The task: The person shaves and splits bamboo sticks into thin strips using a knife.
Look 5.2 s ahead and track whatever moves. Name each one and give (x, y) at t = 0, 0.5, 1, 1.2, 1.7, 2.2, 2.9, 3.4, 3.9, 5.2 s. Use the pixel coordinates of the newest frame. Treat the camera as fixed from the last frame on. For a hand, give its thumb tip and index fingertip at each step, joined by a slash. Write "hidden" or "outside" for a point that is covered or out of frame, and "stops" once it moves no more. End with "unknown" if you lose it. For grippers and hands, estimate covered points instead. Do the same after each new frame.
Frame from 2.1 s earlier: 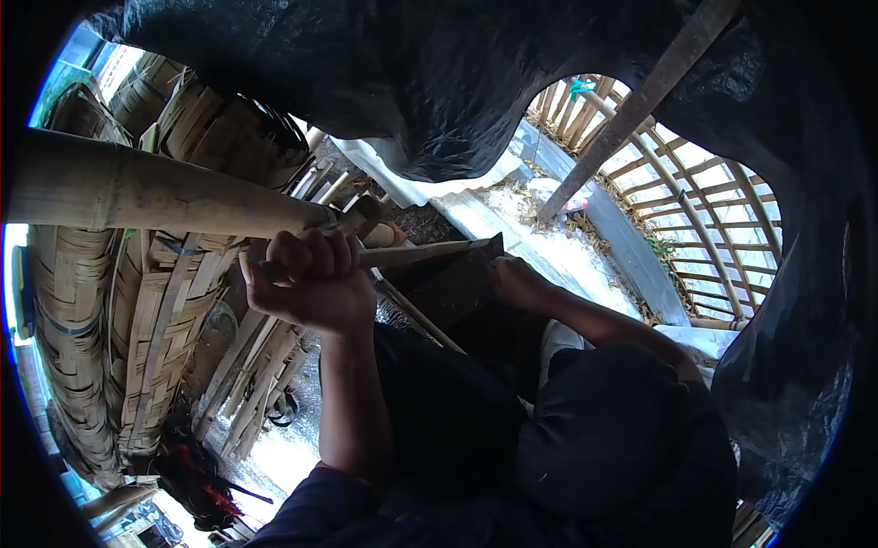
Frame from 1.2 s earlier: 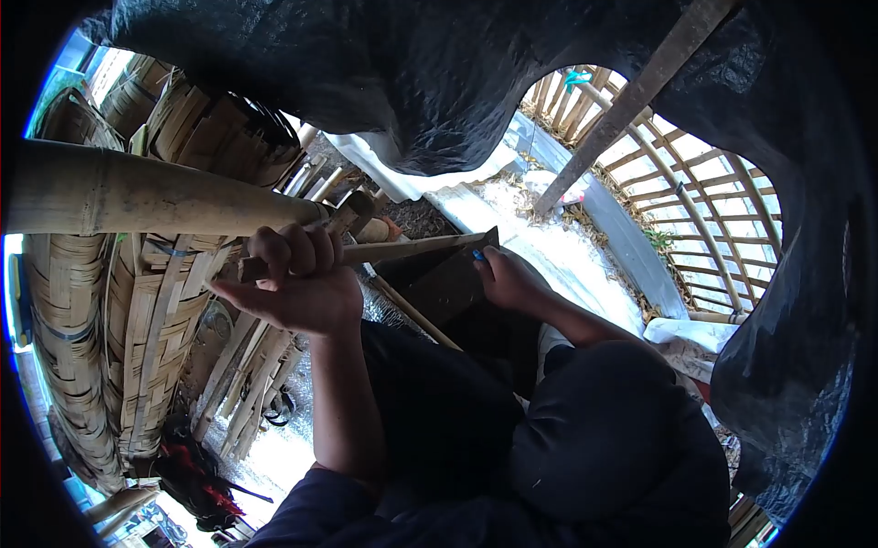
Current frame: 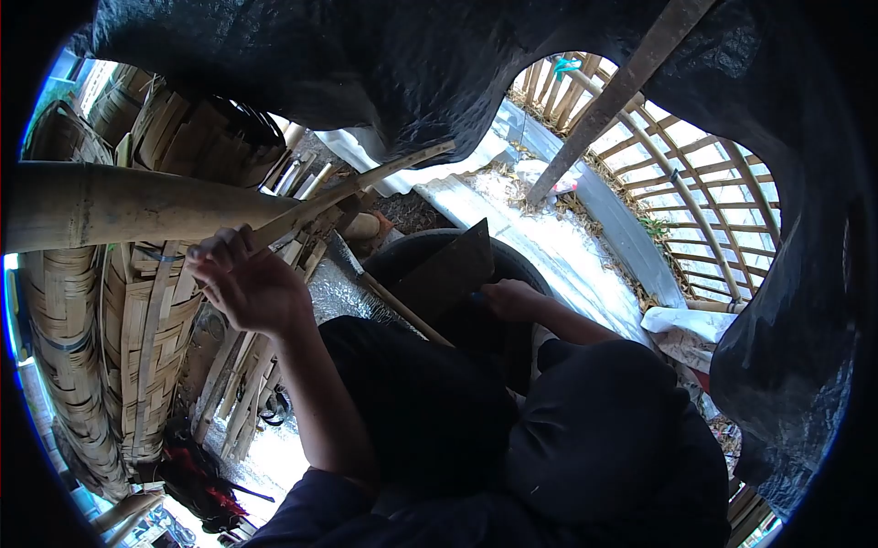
thin bamboo strip: (333, 193) (352, 209) (375, 236) (382, 237) (393, 236) (398, 240) (388, 245) (382, 281) (362, 374) (344, 287)
knife with blue handle: (477, 293) (510, 264) (541, 235) (542, 230) (479, 209) (476, 218) (530, 177) (624, 155) hidden (403, 249)
left hand: (191, 275)/(213, 261) (195, 274)/(209, 256) (243, 225)/(270, 224) (261, 220)/(286, 226) (294, 237)/(312, 242) (297, 242)/(322, 254) (275, 267)/(291, 283) (279, 287)/(316, 277) (263, 380)/(319, 327) (263, 294)/(308, 260)
right hand: (484, 295)/(491, 296) (511, 264)/(517, 268) (540, 234)/(538, 250) (540, 231)/(535, 244) (494, 219)/(489, 206) (493, 228)/(485, 217) (536, 195)/(529, 194) (633, 183)/(621, 188) unknown

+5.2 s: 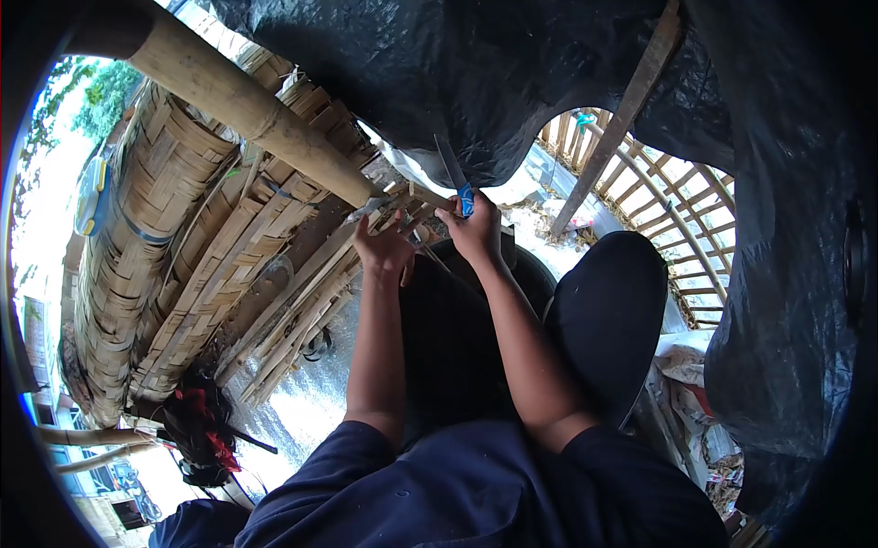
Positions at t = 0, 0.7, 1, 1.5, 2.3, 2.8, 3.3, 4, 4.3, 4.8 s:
thin bamboo strip: (423, 212) (466, 183) (465, 184) (464, 186) (458, 189) (451, 193) (448, 194) stops
knife with blue handle: (462, 188) (492, 177) (490, 177) (489, 179) (483, 181) (477, 182) stops
left hand: (367, 213)/(399, 202) (412, 227)/(364, 166) (429, 230)/(376, 173) (423, 245)/(376, 179) (417, 238)/(382, 178) (405, 223)/(371, 183) (414, 236)/(374, 186) (413, 234)/(367, 195) stops
right hand: (441, 212)/(456, 205) (461, 194)/(479, 200) (458, 195)/(475, 199) (458, 197)/(475, 201) (454, 199)/(472, 205) (450, 203)/(466, 208) (447, 206)/(463, 207) stops

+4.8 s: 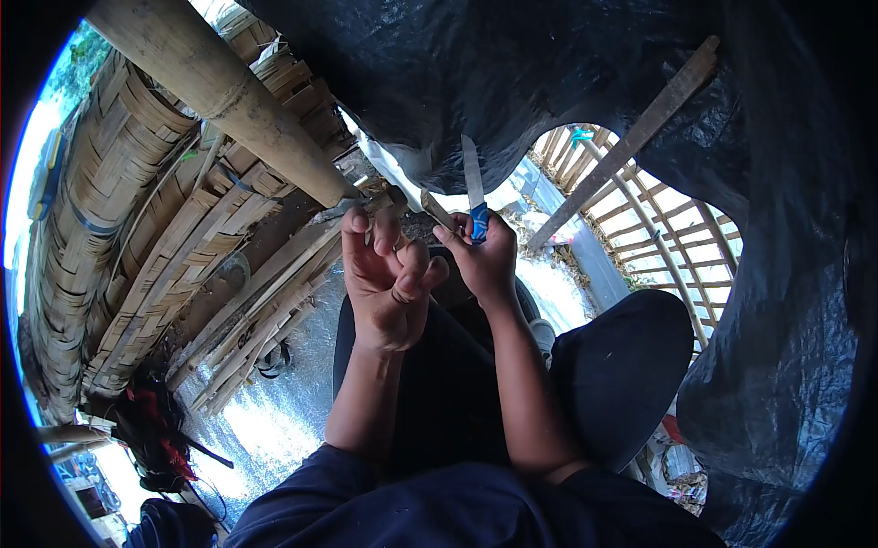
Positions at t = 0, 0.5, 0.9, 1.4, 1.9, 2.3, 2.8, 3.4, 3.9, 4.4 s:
thin bamboo strip: (442, 216) (438, 216) (436, 216) (437, 217) (435, 219) (434, 222) (424, 243) (419, 258) (424, 268) (418, 258)
knife with blue handle: (477, 205) (475, 207) (473, 207) (473, 206) (472, 207) (468, 208) (457, 212) (455, 237) (442, 250) (416, 251)
left hand: (415, 288)/(360, 223) (401, 275)/(369, 222) (417, 276)/(373, 239) (396, 266)/(383, 262) (411, 256)/(422, 254) (419, 239)/(403, 204) (370, 236)/(405, 223) (335, 234)/(369, 265) (347, 236)/(370, 267) (344, 228)/(364, 252)
right hand: (441, 230)/(459, 231) (439, 230)/(460, 233) (438, 230)/(461, 235) (438, 230)/(461, 235) (437, 230)/(454, 232) (435, 233)/(452, 230) (421, 255)/(441, 230) (456, 245)/(456, 252) (453, 250)/(449, 271) (420, 277)/(428, 280)

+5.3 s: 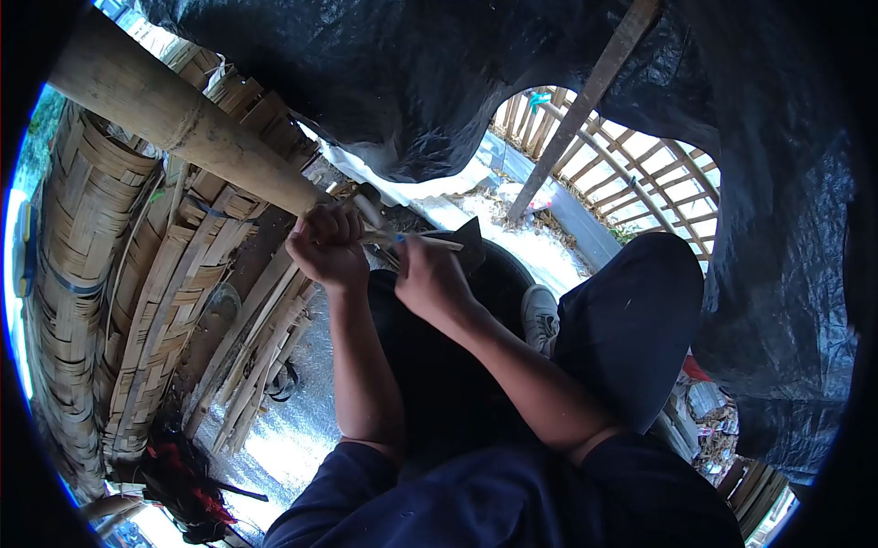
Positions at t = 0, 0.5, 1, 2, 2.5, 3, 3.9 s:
knife with blue handle: (392, 233) (449, 245) (391, 231) (382, 235) (437, 240) (433, 242) (448, 243)
right hand: (401, 250)/(411, 258) (455, 260)/(458, 262) (397, 244)/(402, 249) (391, 243)/(398, 246) (437, 245)/(441, 250) (438, 250)/(443, 254) (447, 255)/(453, 258)

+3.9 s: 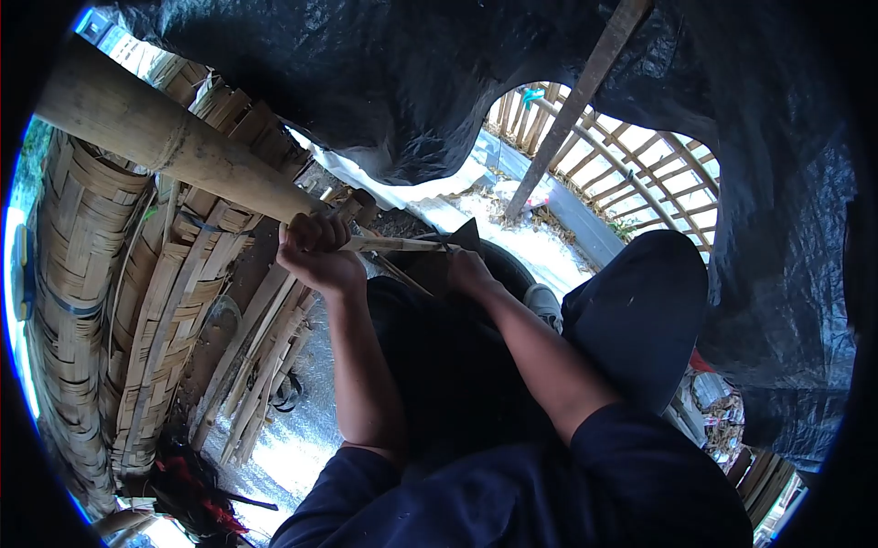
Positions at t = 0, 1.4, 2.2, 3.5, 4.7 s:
thin bamboo strip: (373, 244) (402, 251) (399, 258) (371, 218) (381, 226)
knife with blue handle: (446, 247) (448, 248) (409, 232) (406, 227) (425, 226)
left hand: (285, 232)/(309, 248) (313, 219)/(342, 242) (329, 210)/(355, 236) (264, 211)/(294, 239) (291, 191)/(348, 206)
right hand: (446, 259)/(451, 262) (448, 256)/(453, 264) (410, 230)/(415, 245) (409, 225)/(413, 246) (426, 236)/(428, 242)

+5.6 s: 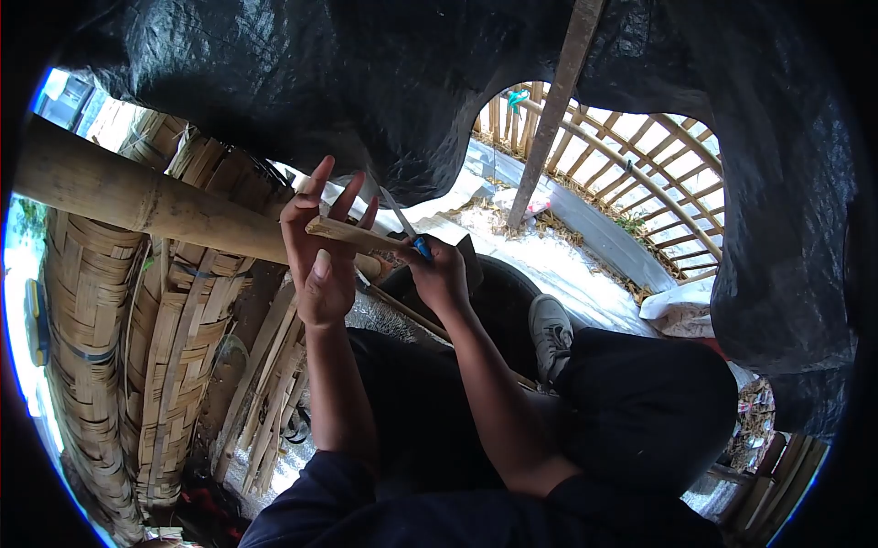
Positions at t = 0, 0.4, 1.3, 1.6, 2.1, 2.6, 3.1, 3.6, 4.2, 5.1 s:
thin bamboo strip: (377, 241) (391, 226) (375, 240) (364, 248) (354, 268) (365, 254) (359, 258) (361, 260) (356, 260) (369, 261)
knife with blue handle: (416, 240) (427, 230) (419, 238) (413, 244) (405, 255) (414, 247) (399, 237) (376, 258) (414, 264) (380, 254)
left hand: (324, 260)/(315, 190) (375, 247)/(325, 192) (327, 238)/(357, 213) (287, 229)/(342, 215) (272, 267)/(342, 219) (289, 238)/(331, 210) (268, 246)/(300, 204) (258, 249)/(318, 241) (250, 249)/(306, 259) (261, 250)/(317, 270)
right hand: (399, 251)/(405, 250) (410, 243)/(416, 245) (401, 250)/(407, 251) (396, 256)/(402, 256) (387, 272)/(391, 266) (396, 261)/(401, 260) (401, 250)/(410, 253) (378, 274)/(384, 278) (418, 269)/(423, 274) (381, 262)/(387, 270)

